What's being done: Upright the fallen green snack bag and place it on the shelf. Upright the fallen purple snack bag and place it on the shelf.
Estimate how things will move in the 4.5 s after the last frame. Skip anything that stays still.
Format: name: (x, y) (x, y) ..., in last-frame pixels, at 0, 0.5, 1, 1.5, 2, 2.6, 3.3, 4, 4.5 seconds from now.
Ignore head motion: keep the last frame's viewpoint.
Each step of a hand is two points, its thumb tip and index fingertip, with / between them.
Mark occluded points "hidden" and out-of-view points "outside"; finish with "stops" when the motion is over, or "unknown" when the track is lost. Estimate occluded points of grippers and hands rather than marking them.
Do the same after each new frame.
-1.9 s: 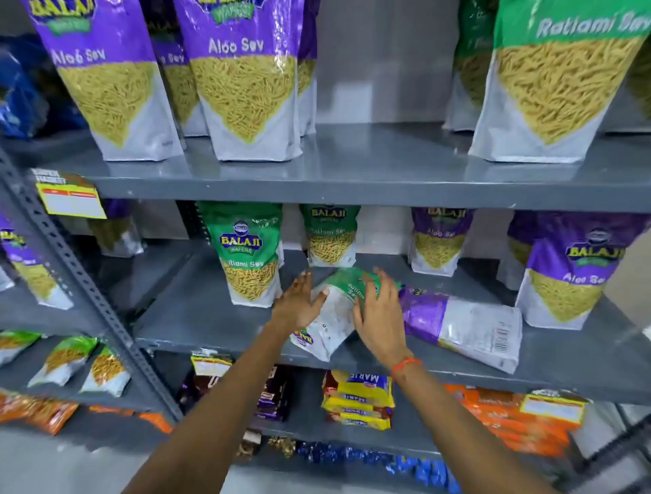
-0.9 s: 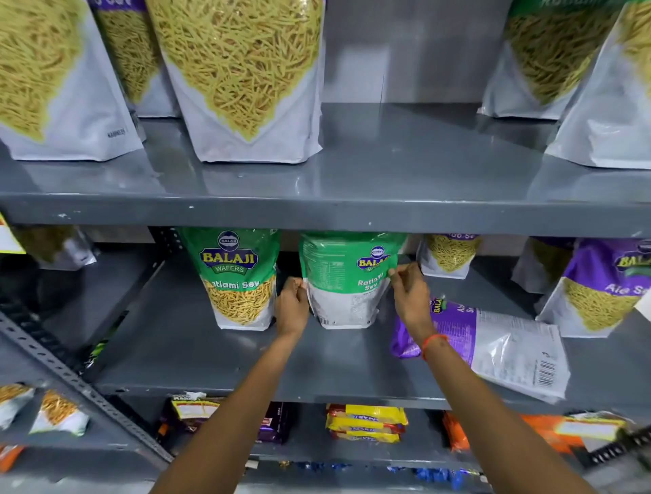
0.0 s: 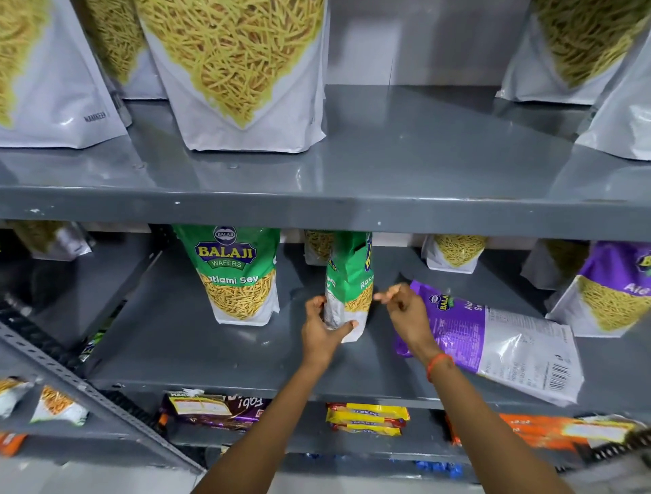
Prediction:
green Ratlami Sev snack bag: (350, 281) (338, 275) (340, 270) stops
purple Aloo Sev snack bag: (493, 344) (493, 344) (487, 340) (482, 333) (490, 277) (500, 284) (491, 276) (520, 269) (520, 269)
purple Aloo Sev snack bag: (612, 287) (612, 287) (612, 287) (612, 287) (612, 287) (612, 287) (612, 287) (612, 273) (650, 306)
left hand: (358, 326)/(327, 302) (306, 303)/(309, 307) (369, 343)/(371, 344) (472, 349)/(475, 352) (462, 278)/(471, 278) (521, 331)/(475, 301) (472, 298)/(462, 281) (597, 335)/(562, 308) (625, 378)/(607, 384)
right hand: (394, 308)/(383, 300) (374, 322)/(365, 296) (440, 307)/(446, 295) (509, 299)/(506, 300) (533, 274)/(527, 280) (531, 338)/(532, 335) (489, 311)/(511, 286) (631, 328)/(645, 309) outside

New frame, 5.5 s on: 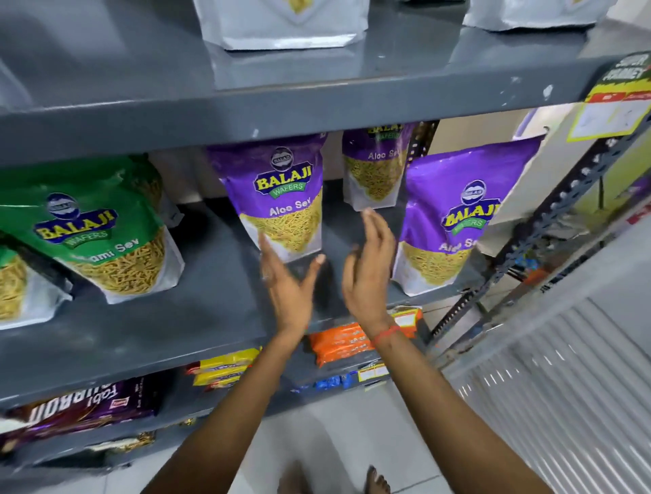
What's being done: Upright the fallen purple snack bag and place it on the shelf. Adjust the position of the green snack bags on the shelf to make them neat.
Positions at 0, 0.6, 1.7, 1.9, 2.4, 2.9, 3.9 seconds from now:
green Ratlami Sev snack bag: (92, 232) (92, 232) (92, 232) (92, 232) (109, 264) (107, 289) (72, 300)
purple Aloo Sev snack bag: (280, 196) (293, 213) (306, 248) stops
green Ratlami Sev snack bag: (20, 285) (20, 285) (20, 285) (20, 285) (20, 285) (20, 285) outside
left hand: (321, 257)/(263, 235) (281, 277)/(272, 263) (162, 294)/(103, 277) (133, 298)/(78, 284) (112, 333)/(98, 315) (107, 368)/(92, 346) outside
right hand: (357, 251)/(367, 208) (320, 262)/(325, 246) (195, 286)/(189, 248) (175, 285)/(185, 246) (176, 319)/(176, 292) (175, 346)/(175, 313) (23, 324)/(58, 283)

